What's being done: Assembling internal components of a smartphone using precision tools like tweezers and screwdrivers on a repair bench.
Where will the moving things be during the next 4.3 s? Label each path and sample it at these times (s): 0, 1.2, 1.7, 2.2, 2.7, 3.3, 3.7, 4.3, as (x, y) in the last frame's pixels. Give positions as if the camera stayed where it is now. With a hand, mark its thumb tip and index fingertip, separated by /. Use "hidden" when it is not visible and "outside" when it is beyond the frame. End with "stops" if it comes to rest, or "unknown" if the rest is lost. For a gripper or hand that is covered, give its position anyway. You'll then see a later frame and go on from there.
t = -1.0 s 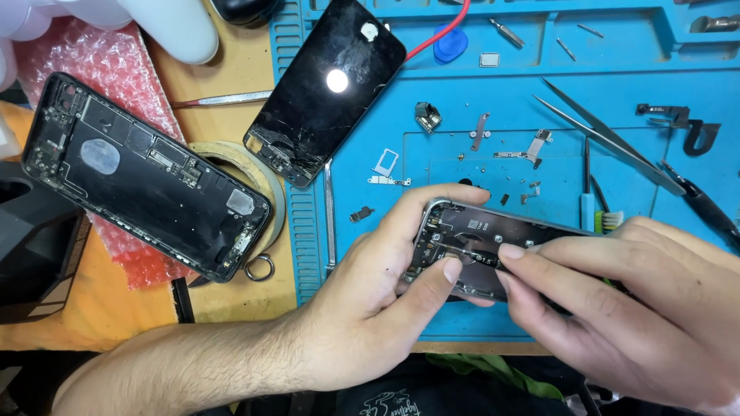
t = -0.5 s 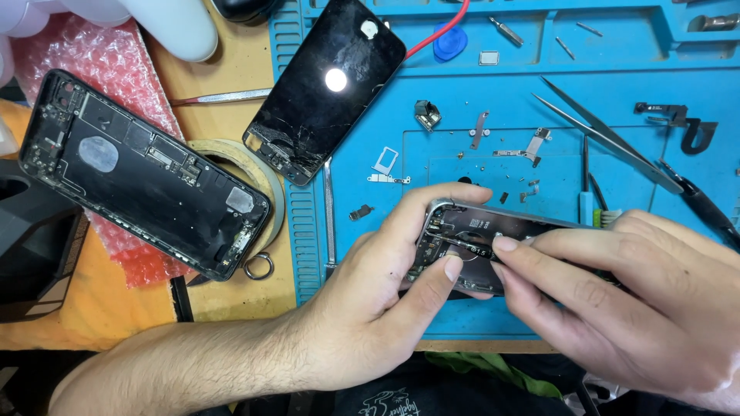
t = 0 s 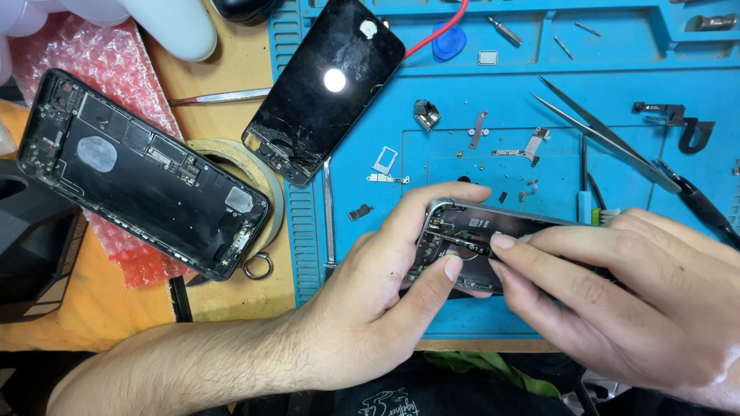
open silver-gray phone housing: (501, 255) (501, 269) (502, 270) (502, 270) (512, 277) (511, 295) (506, 292) (515, 294)
black precision screwdriver: (518, 257) (574, 220) (570, 220) (571, 216) (589, 203) (617, 211) (629, 213) (642, 220)
left hand: (459, 259)/(483, 193) (461, 267)/(484, 157) (461, 273)/(474, 148) (458, 275)/(472, 151) (460, 272)/(481, 197) (459, 276)/(508, 230) (454, 273)/(525, 227) (464, 280)/(530, 230)
right hand: (501, 274)/(497, 237) (554, 216)/(557, 186) (541, 215)/(554, 185) (546, 209)/(558, 182) (578, 192)/(568, 175) (595, 197)/(576, 189) (601, 201)/(586, 187) (608, 208)/(596, 200)

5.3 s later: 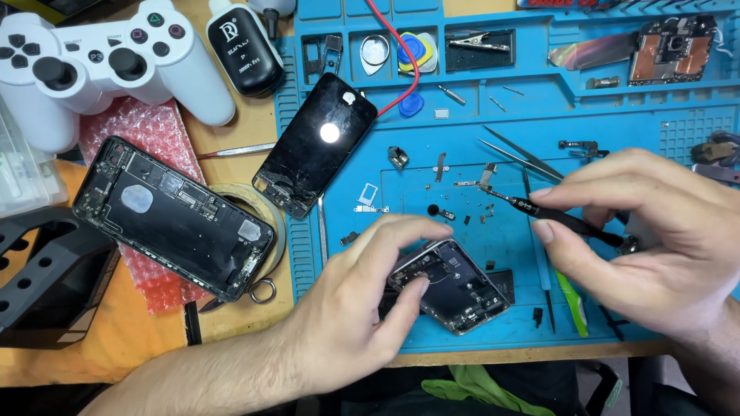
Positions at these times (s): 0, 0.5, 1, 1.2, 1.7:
open silver-gray phone housing: (449, 285) (441, 289) (435, 288) (423, 295) (416, 304)
black precision screwdriver: (560, 218) (543, 222) (516, 237) (506, 246) (497, 255)
left hand: (420, 279)/(444, 230) (417, 278)/(426, 222) (411, 255)/(409, 213) (423, 257)/(410, 225) (419, 260)/(410, 250)
right hand: (533, 210)/(542, 190) (519, 213)/(523, 197) (492, 228)/(493, 219) (483, 244)/(487, 233) (479, 256)/(484, 240)

